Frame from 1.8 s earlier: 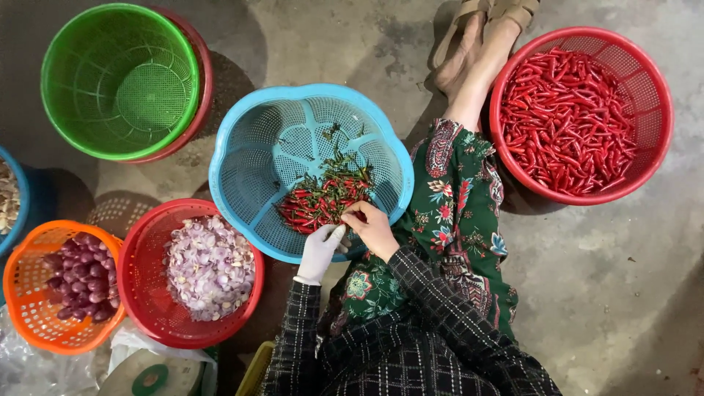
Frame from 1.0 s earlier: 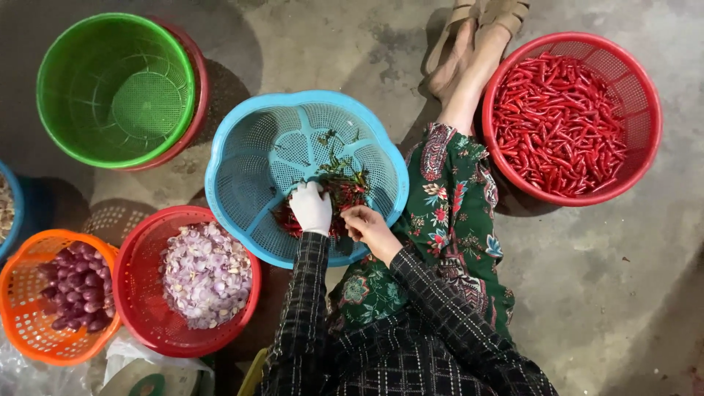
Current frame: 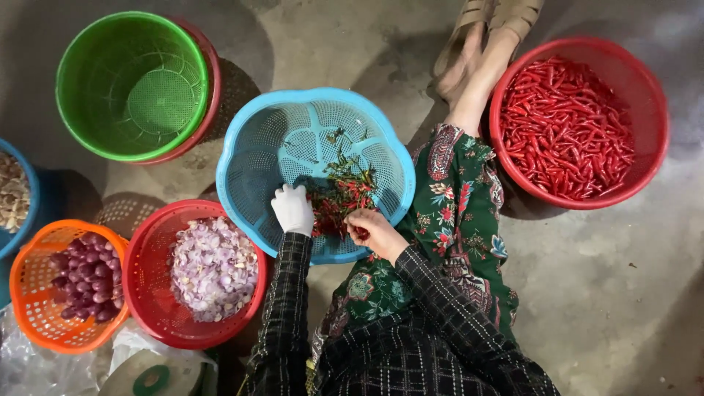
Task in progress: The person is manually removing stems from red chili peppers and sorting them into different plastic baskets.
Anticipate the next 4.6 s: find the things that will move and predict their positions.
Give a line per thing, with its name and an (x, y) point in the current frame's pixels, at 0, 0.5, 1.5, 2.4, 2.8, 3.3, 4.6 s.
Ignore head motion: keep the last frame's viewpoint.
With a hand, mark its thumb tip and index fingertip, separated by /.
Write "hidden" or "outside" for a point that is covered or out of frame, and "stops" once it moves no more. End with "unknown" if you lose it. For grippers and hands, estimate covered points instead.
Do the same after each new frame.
handful of red chili peppers: (359, 232) (361, 222) hidden (362, 235) (368, 219) (360, 231) (358, 229)
left hand: (310, 202)/(303, 196) (342, 229)/(338, 222) (343, 231)/(343, 228) (348, 240)/(350, 241) (354, 236)/(352, 234) (335, 231)/(335, 231) (346, 235)/(348, 239)

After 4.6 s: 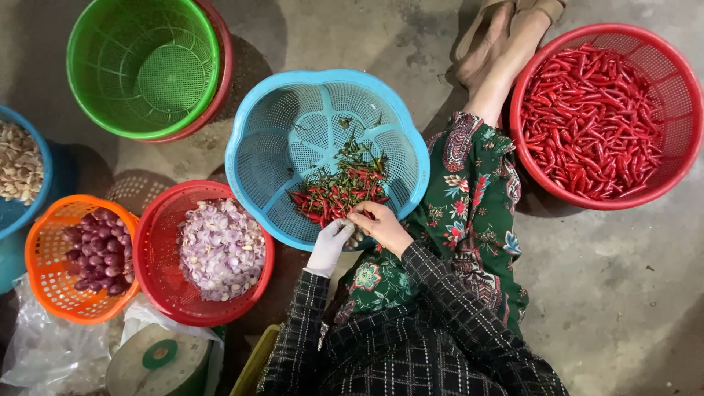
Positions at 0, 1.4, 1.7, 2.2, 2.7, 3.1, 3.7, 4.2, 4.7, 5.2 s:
left hand: (354, 224)/(356, 227) (340, 210)/(342, 210) (326, 206)/(327, 206) (352, 226)/(350, 228) (330, 224)/(317, 227) (347, 222)/(346, 216) (345, 223)/(346, 214) (352, 224)/(353, 225) (350, 222)/(351, 221) (350, 226)/(352, 218)
right hand: (352, 214)/(350, 217) (367, 195)/(368, 204) (353, 213)/(351, 209) (352, 211)/(354, 217) (363, 200)/(359, 209) (350, 212)/(350, 211) (351, 212)/(355, 222) (355, 208)/(354, 213) (356, 205)/(358, 212) (352, 214)/(353, 215)

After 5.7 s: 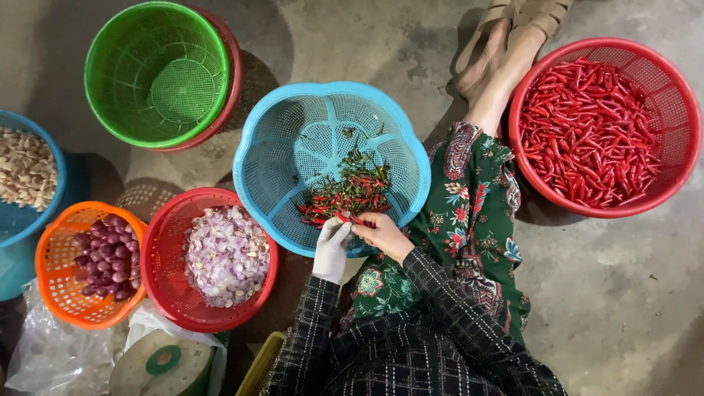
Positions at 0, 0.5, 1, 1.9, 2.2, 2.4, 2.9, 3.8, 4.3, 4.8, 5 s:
handful of red chili peppers: (363, 223) (363, 227) (368, 221) (368, 227) (373, 232) (372, 236) (370, 217) (368, 221) (376, 232) (368, 223) (367, 220)
left hand: (350, 222)/(345, 220) (352, 228)/(348, 223) (337, 222)/(333, 230) (337, 224)/(337, 226) (323, 206)/(322, 200) (325, 208)/(318, 202) (350, 222)/(347, 216) (347, 219)/(348, 218) (344, 222)/(349, 223) (311, 213)/(310, 207) (340, 228)/(345, 219)
right hand: (353, 227)/(354, 232) (356, 230)/(362, 235) (357, 222)/(359, 231) (361, 211)/(361, 229) (358, 211)/(357, 224) (358, 219)/(354, 220) (353, 221)/(357, 210) (354, 223)/(354, 221) (360, 213)/(363, 218) (356, 223)/(353, 220) (354, 221)/(354, 216)

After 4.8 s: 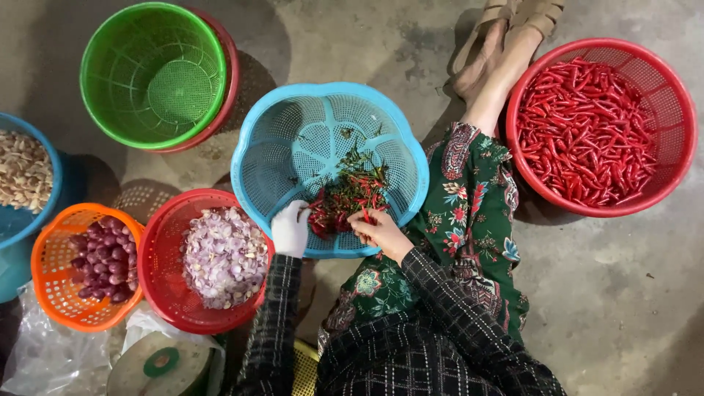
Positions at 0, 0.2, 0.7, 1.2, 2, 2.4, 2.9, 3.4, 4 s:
handful of red chili peppers: (366, 223) (365, 220) (371, 214) (374, 216) (371, 225) (371, 238) (368, 233) (363, 231) (372, 215)
left hand: (309, 213)/(308, 208) (338, 229)/(343, 220) (322, 200)/(328, 202) (325, 203)/(323, 194) (350, 219)/(350, 218) (321, 195)/(329, 197) (323, 196)/(318, 195) (357, 198)/(359, 192) (346, 220)/(347, 204)
right hand: (354, 223)/(351, 220) (352, 221)/(352, 216) (358, 215)/(363, 220) (359, 213)/(359, 214) (356, 220)/(355, 220) (358, 223)/(358, 227) (354, 230)/(348, 228) (349, 240)/(348, 239) (356, 218)/(357, 205)

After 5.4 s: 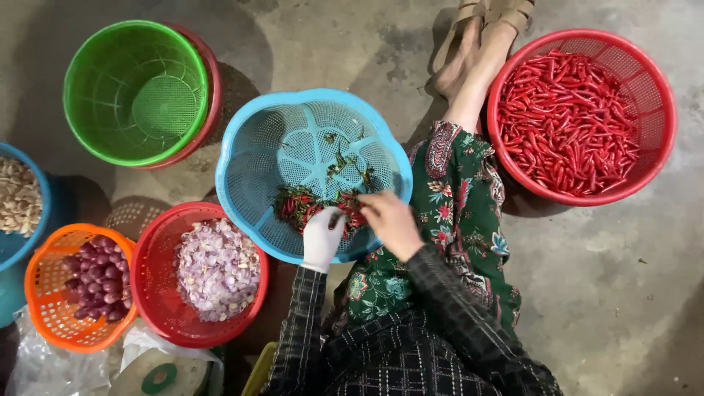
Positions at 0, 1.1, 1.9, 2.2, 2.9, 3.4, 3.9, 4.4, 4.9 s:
handful of red chili peppers: hidden (365, 188) (398, 204) (387, 200) (364, 207) (405, 211) (376, 208) (389, 207) (397, 208)
left hand: (343, 217)/(343, 213) (345, 191)/(350, 196) (367, 208)/(357, 206) (348, 199)/(347, 197) (352, 201)/(350, 198) (366, 200)/(354, 199) (363, 208)/(358, 202) (367, 215)/(366, 216) (356, 196)/(356, 188)
right hand: (367, 209)/(364, 199) (361, 188)/(360, 179) (393, 183)/(390, 188) (376, 197)/(372, 194) (371, 200)/(366, 197) (404, 185)/(398, 198) (367, 207)/(366, 204) (371, 204)/(372, 203) (391, 186)/(390, 195)

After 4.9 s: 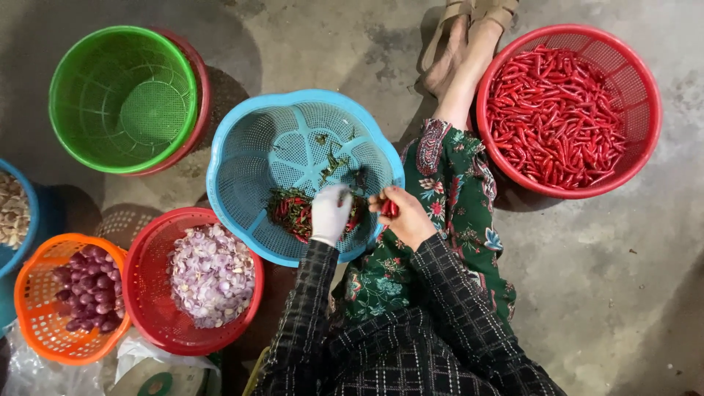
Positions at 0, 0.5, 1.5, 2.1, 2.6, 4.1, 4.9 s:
handful of red chili peppers: (388, 208) (387, 206) (378, 212) (347, 204) (354, 202) (392, 199) (392, 215)
left hand: (348, 197)/(348, 189) (363, 209)/(359, 204) (343, 199)/(346, 187) (335, 216)/(331, 208) (335, 214)/(333, 209) (371, 207)/(372, 201) (348, 218)/(338, 217)
right hand: (382, 186)/(381, 195) (370, 199)/(368, 202) (368, 194)/(364, 199) (350, 210)/(350, 202) (353, 201)/(351, 198) (380, 193)/(377, 194) (388, 193)/(382, 200)

